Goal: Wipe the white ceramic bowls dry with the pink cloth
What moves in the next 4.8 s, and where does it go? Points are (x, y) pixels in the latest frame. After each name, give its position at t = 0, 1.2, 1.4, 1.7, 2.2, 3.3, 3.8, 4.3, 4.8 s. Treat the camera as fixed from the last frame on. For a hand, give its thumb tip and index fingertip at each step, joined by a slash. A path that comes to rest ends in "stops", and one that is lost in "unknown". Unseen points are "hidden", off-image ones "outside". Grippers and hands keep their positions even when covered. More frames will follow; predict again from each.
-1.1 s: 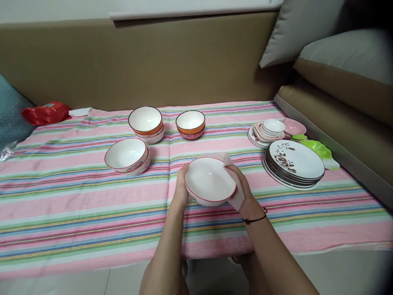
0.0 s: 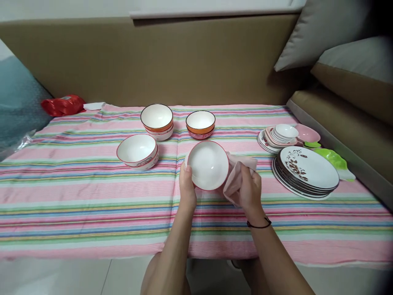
white bowl with red rim and floral print: (208, 166) (199, 168) (208, 171) (211, 173) (206, 174) hidden hidden hidden outside
pink cloth: (236, 177) (205, 184) (211, 182) (216, 176) (212, 183) outside hidden outside outside
left hand: (187, 164)/(193, 156) (178, 167)/(189, 164) (190, 172)/(196, 167) (196, 173)/(202, 167) (185, 172)/(196, 166) unknown
right hand: (239, 164)/(230, 171) (201, 195)/(198, 188) (196, 201)/(192, 182) (196, 200)/(193, 181) (197, 198)/(191, 181) outside unknown

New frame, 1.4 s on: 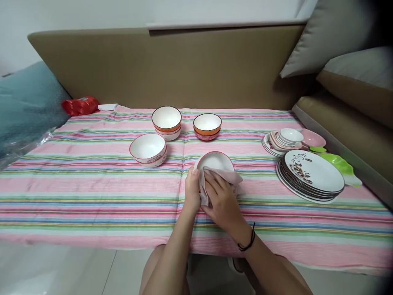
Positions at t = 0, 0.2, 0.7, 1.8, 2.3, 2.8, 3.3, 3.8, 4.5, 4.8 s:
white bowl with red rim and floral print: (215, 169) (217, 171) (213, 172) hidden hidden outside outside outside outside outside
pink cloth: (217, 179) (222, 174) (219, 181) outside hidden outside outside hidden outside hidden
right hand: (203, 197)/(199, 178) (202, 196)/(200, 178) (203, 194)/(199, 178) outside unknown

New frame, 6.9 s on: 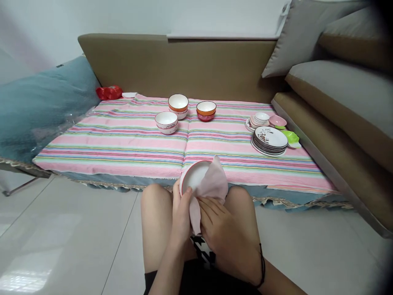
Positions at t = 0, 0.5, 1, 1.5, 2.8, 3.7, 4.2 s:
white bowl with red rim and floral print: (199, 182) (203, 186) (200, 195) (203, 192) (217, 167) (204, 186) (201, 199)
pink cloth: (210, 188) (214, 192) (212, 203) (213, 200) (232, 169) (219, 187) (218, 197)
left hand: (190, 186)/(189, 176) (195, 186)/(196, 178) (192, 190)/(192, 182) (194, 186)/(196, 181) (208, 193)/(210, 192) unknown
right hand: (199, 219)/(191, 204) (198, 228)/(191, 208) (213, 214)/(203, 199) (209, 213)/(200, 204) (223, 188)/(222, 196) (210, 214)/(200, 205) (220, 212)/(215, 210)

